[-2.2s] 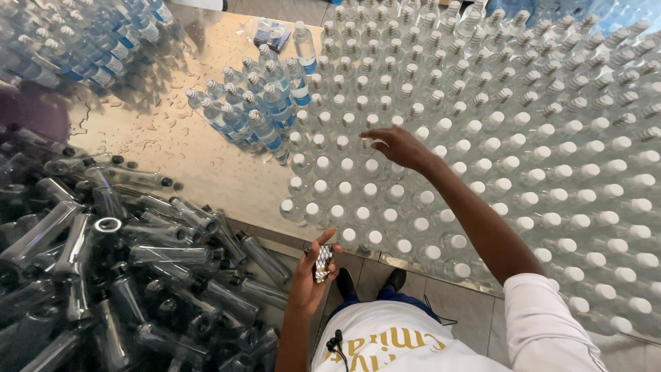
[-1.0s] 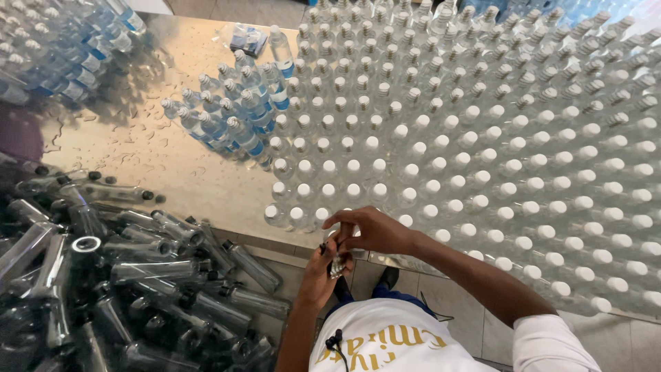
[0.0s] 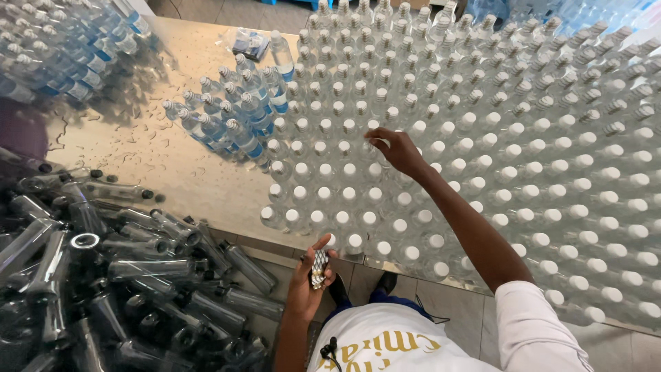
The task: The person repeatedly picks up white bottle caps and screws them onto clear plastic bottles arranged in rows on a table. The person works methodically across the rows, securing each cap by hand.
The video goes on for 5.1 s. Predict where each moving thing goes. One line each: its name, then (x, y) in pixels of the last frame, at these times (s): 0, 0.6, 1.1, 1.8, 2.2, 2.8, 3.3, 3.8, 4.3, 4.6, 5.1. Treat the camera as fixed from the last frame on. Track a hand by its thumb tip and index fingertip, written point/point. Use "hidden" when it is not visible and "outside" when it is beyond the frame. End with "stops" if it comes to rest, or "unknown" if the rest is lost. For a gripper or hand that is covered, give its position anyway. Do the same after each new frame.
stack of striped plastic cap seals: (319, 268) (318, 269) (318, 267) (316, 266) (315, 266) (321, 269) (301, 261) (290, 269) stops
striped plastic cap seal: hidden hidden hidden hidden hidden (321, 248) (296, 199) (299, 167) stops
left hand: (310, 251)/(329, 237) (308, 252)/(327, 238) (309, 251)/(327, 236) (308, 250)/(327, 236) (307, 250)/(326, 236) (316, 250)/(327, 249) (290, 247)/(310, 231) (277, 256)/(298, 240) stops
right hand: (371, 141)/(367, 137) (369, 134)/(362, 128) (370, 149)/(364, 142) (371, 155)/(361, 143) (373, 157)/(363, 143) (320, 250)/(311, 242) (299, 193)/(291, 191) (300, 160)/(294, 157) (300, 165)/(298, 164) (302, 160)/(304, 163) (306, 166)/(301, 163)

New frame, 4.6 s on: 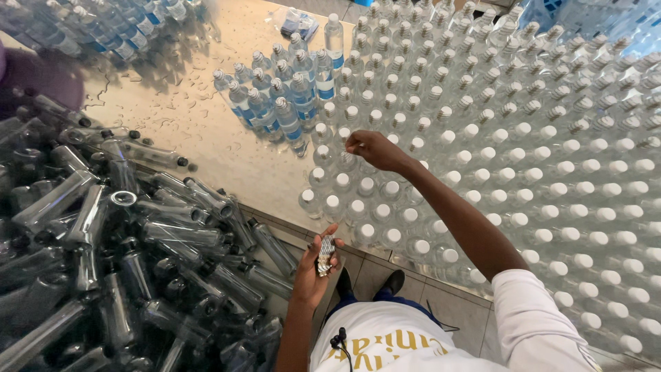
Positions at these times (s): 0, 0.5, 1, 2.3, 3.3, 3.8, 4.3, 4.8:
stack of striped plastic cap seals: (325, 255) (325, 256) (326, 255) (354, 253) (337, 255) (342, 251) (339, 252) (364, 254)
striped plastic cap seal: hidden hidden hidden (363, 232) (371, 158) stops
left hand: (317, 239)/(335, 226) (315, 240)/(334, 227) (317, 237)/(335, 228) (350, 229)/(365, 235) (330, 234)/(347, 225) (335, 232)/(352, 224) (332, 232)/(349, 223) (364, 229)/(382, 230)
right hand: (348, 147)/(349, 151) (352, 153)/(346, 150) (352, 152)/(349, 149) (357, 242)/(353, 228) (373, 150)/(365, 147) (371, 166)/(371, 160) (359, 196)/(357, 183) (376, 237)/(368, 223)

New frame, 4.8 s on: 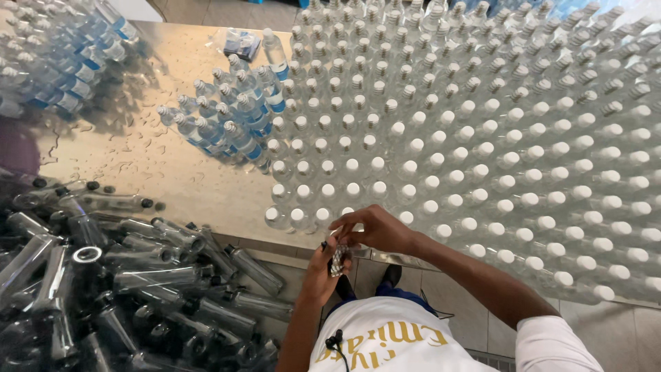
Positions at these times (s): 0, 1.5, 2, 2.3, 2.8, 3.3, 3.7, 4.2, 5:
stack of striped plastic cap seals: (337, 261) (332, 257) (333, 257) (346, 248) (360, 256) (356, 249) (352, 256) (349, 259) (347, 261)
striped plastic cap seal: (340, 240) (402, 128) (398, 126) (405, 128) stops
striped plastic cap seal: hidden hidden hidden hidden (367, 233) (397, 154) (413, 112) (416, 114) (419, 117)
left hand: (331, 237)/(352, 234) (324, 238)/(340, 224) (324, 238)/(341, 225) (337, 231)/(354, 216) (357, 232)/(377, 229) (350, 232)/(365, 218) (344, 239)/(358, 223) (340, 241)/(353, 226) (340, 242)/(354, 229)
right hand: (341, 244)/(331, 231) (400, 128)/(400, 131) (394, 135)/(388, 116) (362, 218)/(353, 203) (369, 230)/(355, 223) (399, 152)/(395, 140) (413, 107)/(408, 99) (418, 107)/(411, 103) (417, 127)/(409, 98)

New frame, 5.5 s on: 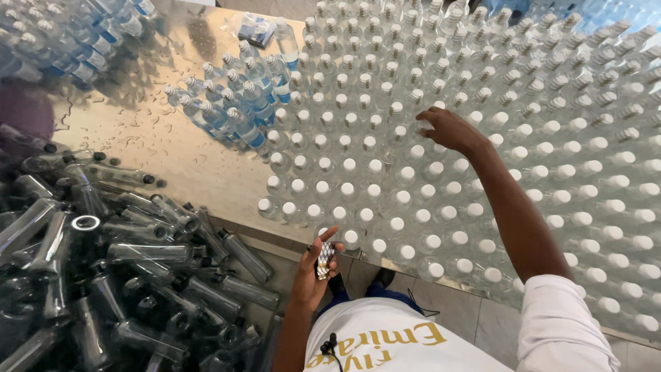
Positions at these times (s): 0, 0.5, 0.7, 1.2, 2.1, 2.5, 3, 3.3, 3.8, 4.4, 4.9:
stack of striped plastic cap seals: (324, 260) (209, 294) (196, 300) (204, 280) (406, 277) (436, 264) (400, 265) (388, 255) (381, 254) (385, 260) (408, 261)
striped plastic cap seal: (423, 124) hidden hidden hidden (438, 126) stops
striped plastic cap seal: hidden hidden hidden hidden (441, 266) (502, 207) (487, 112) (490, 115) (491, 118) (485, 116) (508, 118)
left hand: (318, 242)/(335, 229) (188, 285)/(205, 260) (172, 292)/(193, 264) (184, 268)/(207, 245) (417, 256)/(426, 244) (436, 244)/(445, 231) (396, 246)/(407, 229) (383, 235)/(397, 223) (378, 232)/(390, 222) (380, 239)/(393, 227) (404, 237)/(417, 224)
right hand: (421, 133)/(417, 119) (281, 290)/(270, 268) (247, 250)/(240, 220) (263, 263)/(257, 258) (423, 265)/(418, 249) (479, 200)/(471, 188) (478, 110)/(476, 104) (486, 114)/(481, 102) (479, 121)/(480, 118) (476, 126)/(478, 112) (420, 244)/(412, 234)

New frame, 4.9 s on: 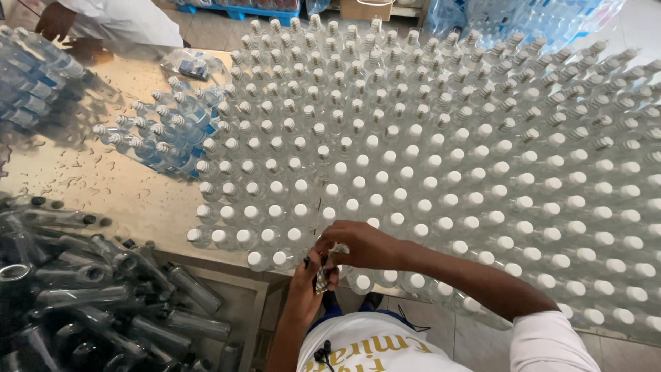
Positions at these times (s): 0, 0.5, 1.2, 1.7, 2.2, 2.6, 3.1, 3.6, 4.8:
stack of striped plastic cap seals: (322, 278) (324, 277) (308, 279) (307, 279) (306, 279) (301, 282) (299, 281) (326, 279) (325, 272)
striped plastic cap seal: (328, 254) (328, 255) (369, 137) (373, 139) stops
striped plastic cap seal: hidden hidden hidden hidden hidden hidden hidden (327, 258) (416, 125)
left hand: (313, 255)/(334, 240) (315, 256)/(337, 249) (297, 259)/(320, 243) (298, 259)/(320, 243) (296, 259)/(319, 244) (291, 264)/(313, 248) (288, 261)/(311, 247) (323, 254)/(334, 259) (319, 251)/(340, 240)
right hand: (329, 260)/(319, 251) (333, 253)/(318, 240) (370, 132)/(366, 129) (374, 142)/(374, 142) (378, 139)/(372, 140) (374, 147)/(358, 131) (372, 155)/(367, 136) (328, 263)/(319, 253) (416, 120)/(411, 116)

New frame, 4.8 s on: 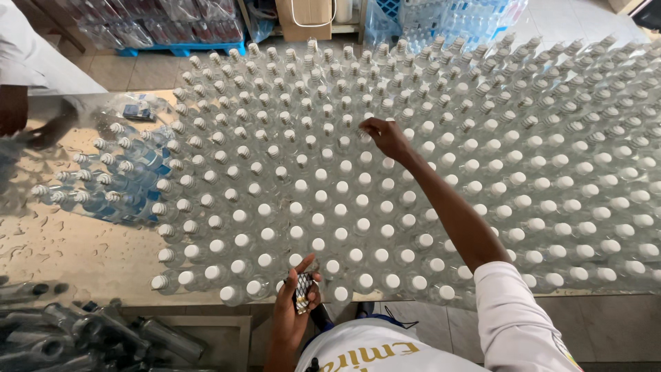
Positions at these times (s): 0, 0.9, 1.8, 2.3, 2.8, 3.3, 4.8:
stack of striped plastic cap seals: (303, 292) (299, 294) (302, 296) (312, 299) (304, 299) (288, 302) (290, 308)
striped plastic cap seal: hidden hidden hidden (311, 278) (302, 274) (293, 183) (297, 189)
left hand: (292, 272)/(312, 257) (289, 274)/(308, 257) (293, 276)/(311, 259) (302, 275)/(319, 273) (294, 277)/(316, 268) (274, 287)/(295, 266) (275, 286)/(295, 267)
right hand: (365, 129)/(359, 126) (368, 128)/(361, 122) (371, 145)/(363, 133) (317, 277)/(302, 277) (309, 272)/(289, 267) (295, 180)/(287, 176) (287, 282)/(273, 281)

